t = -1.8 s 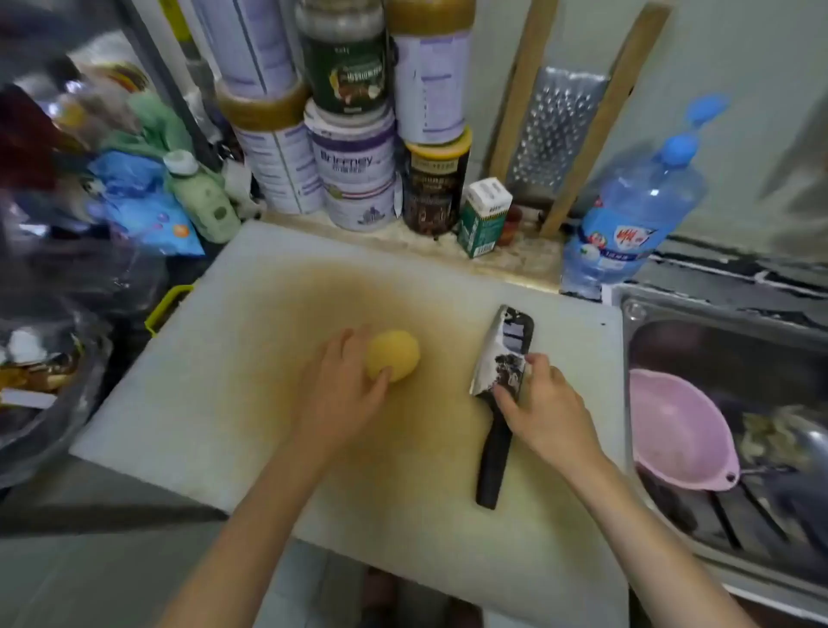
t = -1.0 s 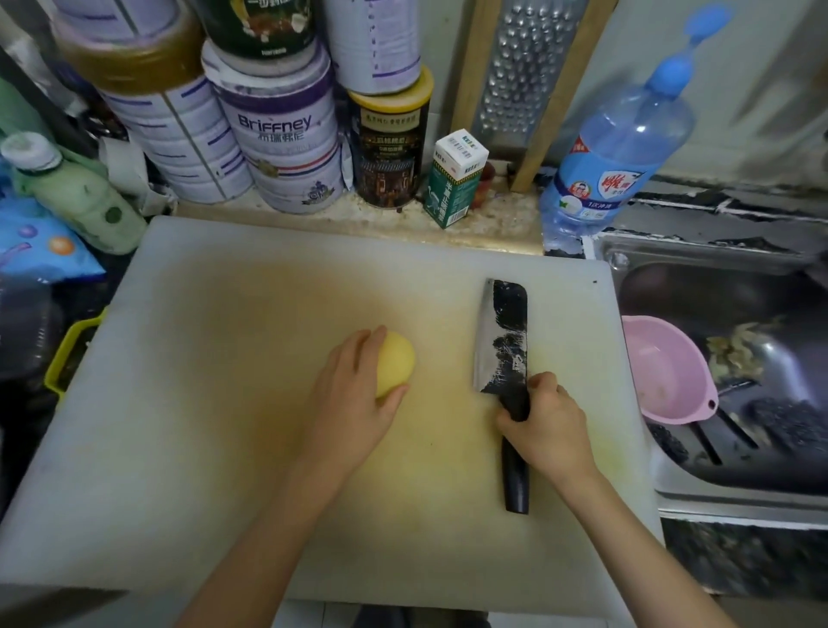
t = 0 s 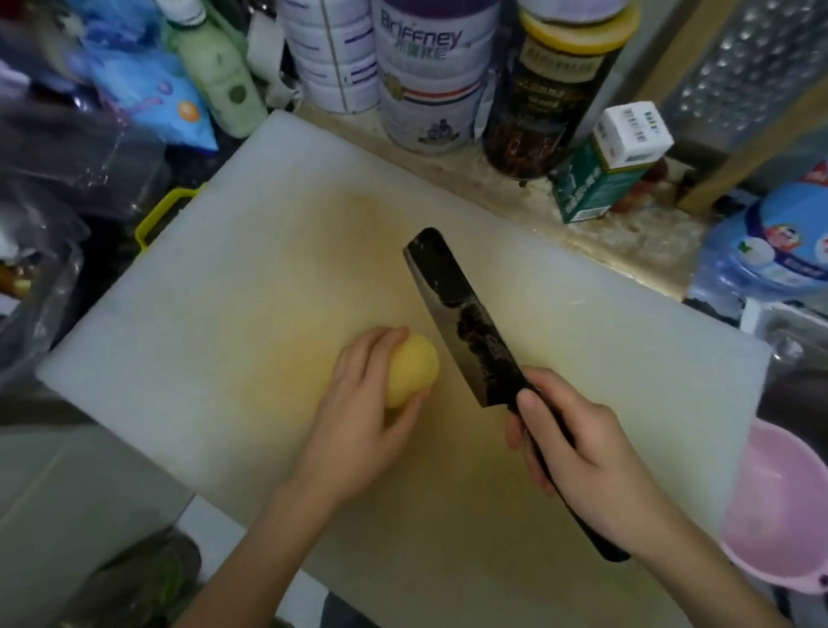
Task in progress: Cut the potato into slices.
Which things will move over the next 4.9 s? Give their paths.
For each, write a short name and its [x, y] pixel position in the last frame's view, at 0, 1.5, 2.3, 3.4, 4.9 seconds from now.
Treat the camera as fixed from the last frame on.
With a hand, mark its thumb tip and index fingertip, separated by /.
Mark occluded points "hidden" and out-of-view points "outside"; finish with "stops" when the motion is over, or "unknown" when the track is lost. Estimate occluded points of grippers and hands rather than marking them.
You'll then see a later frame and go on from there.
black-handled kitchen knife: [492, 363] [459, 361] [439, 338] [454, 366] [414, 334]
left hand: [429, 390]/[408, 325] [423, 365]/[389, 330] [423, 374]/[391, 329] [422, 374]/[392, 325] [417, 385]/[379, 330]
right hand: [521, 393]/[495, 403] [494, 420]/[489, 413] [461, 373]/[458, 383] [486, 418]/[475, 416] [437, 377]/[442, 381]

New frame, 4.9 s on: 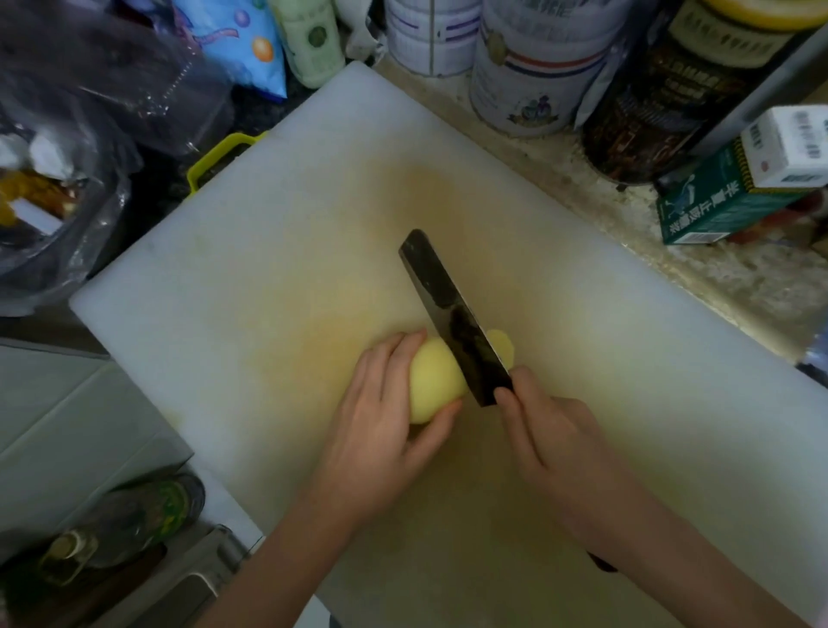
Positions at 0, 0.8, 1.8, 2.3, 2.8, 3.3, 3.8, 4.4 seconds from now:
black-handled kitchen knife: [468, 346] [423, 340] [308, 261] [313, 260] [314, 264] [316, 272] [323, 282] [321, 256]
peeled potato: [433, 377] [368, 349] [294, 303] [298, 302] stops
left hand: [458, 402]/[425, 330] [393, 369]/[357, 292] [315, 314]/[291, 259] [320, 312]/[294, 256] [321, 315]/[294, 260] stops
right hand: [487, 402]/[490, 406] [451, 415]/[450, 422] [328, 327]/[331, 341] [331, 329]/[334, 344] [331, 333]/[339, 346] [324, 341]/[332, 346] [337, 339]/[349, 348] [343, 308]/[362, 337]

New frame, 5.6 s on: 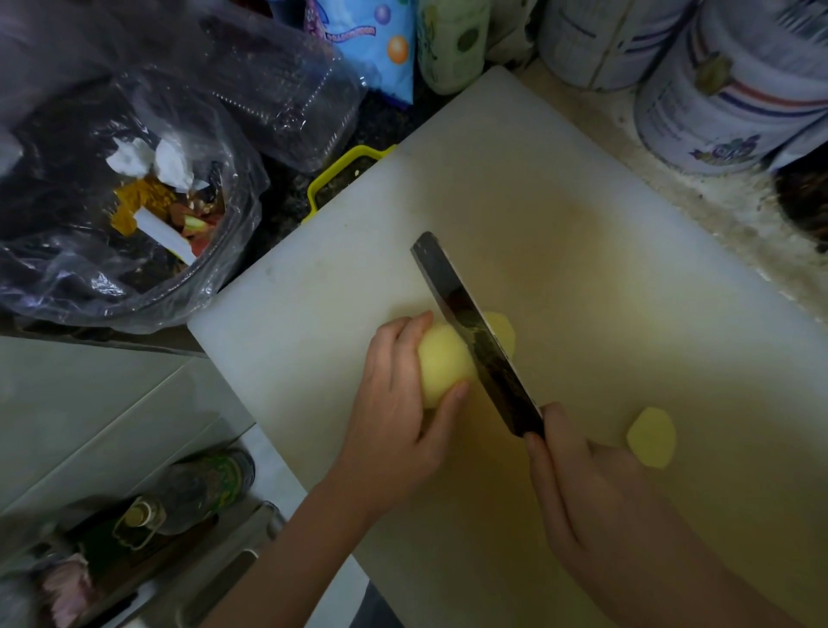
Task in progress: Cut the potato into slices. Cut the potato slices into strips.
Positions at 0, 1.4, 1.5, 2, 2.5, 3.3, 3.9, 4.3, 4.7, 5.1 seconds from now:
black-handled kitchen knife: [492, 363] [527, 408] [525, 404] [487, 384] [473, 368] [542, 406] [614, 501] [640, 602] [637, 619] [682, 615]
peeled potato: [442, 363] [453, 396] [453, 395] [443, 389] [446, 392] [382, 373] stops
small thin potato slice: hidden hidden hidden hidden hidden [563, 390] [629, 474] [635, 546] [627, 568] [673, 592]
left hand: [465, 373]/[432, 313] [474, 412]/[448, 337] [474, 410]/[447, 339] [466, 401]/[434, 336] [472, 402]/[434, 339] [415, 402]/[376, 314] [615, 501]/[603, 436] [633, 545]/[632, 511] [619, 572]/[634, 533] [653, 589]/[690, 582]
right hand: [514, 436]/[522, 444] [565, 516]/[560, 522] [558, 509]/[556, 519] [511, 474]/[520, 476] [492, 438]/[502, 438] [582, 510]/[629, 477] [643, 598]/[728, 619] outside outside outside

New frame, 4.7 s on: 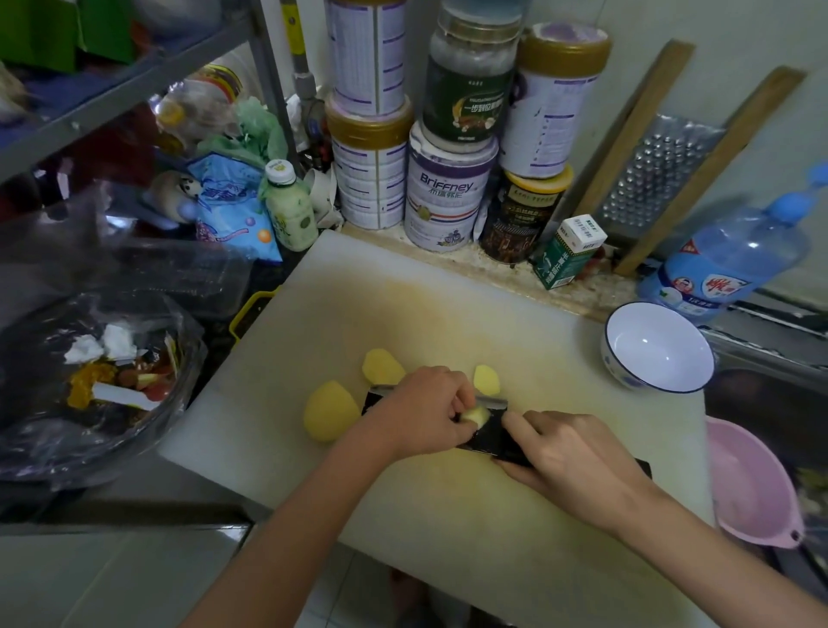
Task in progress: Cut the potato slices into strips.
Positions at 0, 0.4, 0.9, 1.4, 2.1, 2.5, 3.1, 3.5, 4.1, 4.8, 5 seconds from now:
black-handled kitchen knife: [488, 433] [508, 426] [531, 388] [530, 369] [541, 370] [530, 369] [479, 369] [473, 357] [471, 363] stops
round potato end slice: [486, 379] [486, 379] [486, 379] [486, 379] [489, 385] [408, 358] [379, 362] hidden hidden hidden hidden
small thin potato slice: [476, 416] [491, 409] [403, 371] [401, 378] [396, 381] hidden hidden hidden hidden hidden hidden
left hand: [474, 420]/[474, 402] [489, 418]/[493, 399] [396, 376]/[399, 357] [408, 388]/[386, 353] [500, 388]/[481, 363] [413, 368]/[413, 344] [376, 359]/[375, 339] [409, 372]/[398, 357] [388, 384]/[399, 364] [392, 376]/[400, 358] [364, 359]/[375, 341]
right hand: [505, 467]/[526, 438] [533, 472]/[552, 439] [561, 437]/[575, 411] [553, 410]/[562, 396] [554, 401]/[565, 399] [546, 401]/[556, 401] [493, 403]/[501, 398] [490, 396]/[495, 389] [488, 401]/[494, 393] [492, 405]/[500, 398] [494, 400]/[501, 395]

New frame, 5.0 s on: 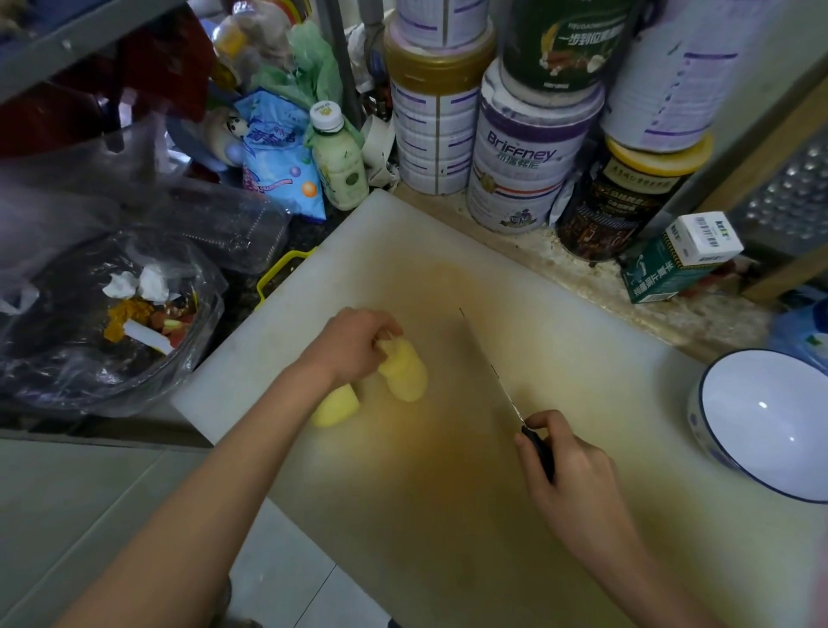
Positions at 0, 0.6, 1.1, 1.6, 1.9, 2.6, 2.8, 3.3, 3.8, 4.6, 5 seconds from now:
black-handled kitchen knife: [503, 390] [506, 384] [508, 385] [509, 385] [509, 384] [507, 383] [512, 386] [520, 420] [498, 406] [482, 413] [481, 420]
stack of potato slices: [404, 370] [406, 368] [415, 375] [417, 368] [410, 360] [413, 362] [435, 379] [464, 411] [459, 409] stops
left hand: [379, 350]/[397, 331] [408, 364]/[398, 332] [414, 380]/[407, 353] [423, 385]/[408, 347] [417, 375]/[396, 328] [419, 380]/[407, 334] [445, 395]/[432, 345] [474, 415]/[446, 371] [458, 414]/[446, 385] stops
right hand: [516, 440]/[525, 436] [516, 431]/[526, 427] [519, 432]/[527, 428] [520, 431]/[528, 426] [521, 431]/[528, 425] [519, 429]/[528, 423] [527, 431]/[530, 426] [553, 469]/[531, 452] [528, 454]/[510, 431] [490, 462]/[478, 437] [484, 483]/[480, 459]

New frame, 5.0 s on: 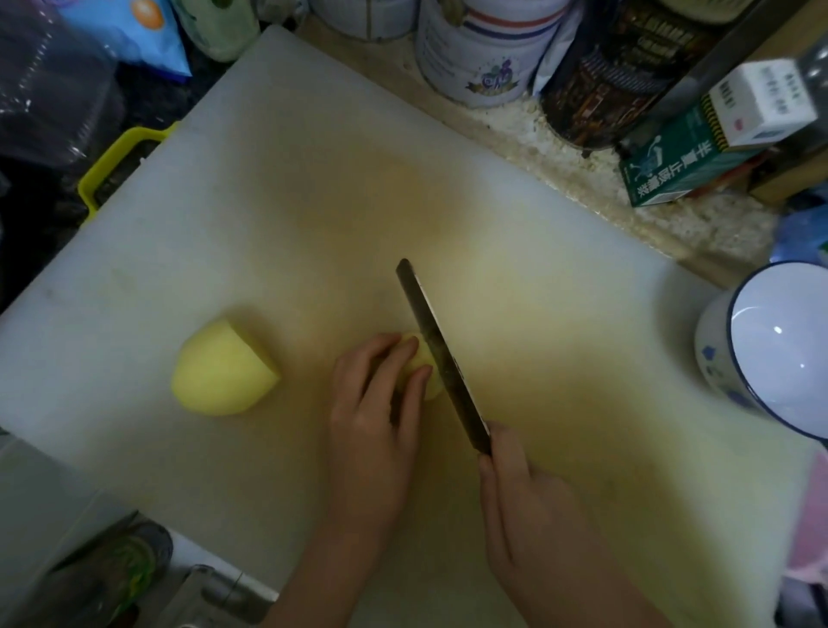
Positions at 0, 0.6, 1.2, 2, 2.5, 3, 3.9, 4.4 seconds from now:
black-handled kitchen knife: [455, 382] [472, 351] [447, 369] [461, 368] [447, 371] [447, 339] [450, 371] [429, 379]
left hand: [416, 367]/[406, 337] [406, 367]/[400, 338] [404, 367]/[402, 348] [405, 371]/[400, 341] [404, 371]/[402, 351] [405, 369]/[403, 350] [398, 381]/[392, 352] [398, 380]/[399, 360]
right hand: [465, 475]/[454, 434] [501, 433]/[472, 417] [457, 460]/[453, 450] [488, 453]/[471, 451] [466, 455]/[458, 456] [463, 383]/[458, 398] [479, 453]/[466, 448] [438, 468]/[446, 462]

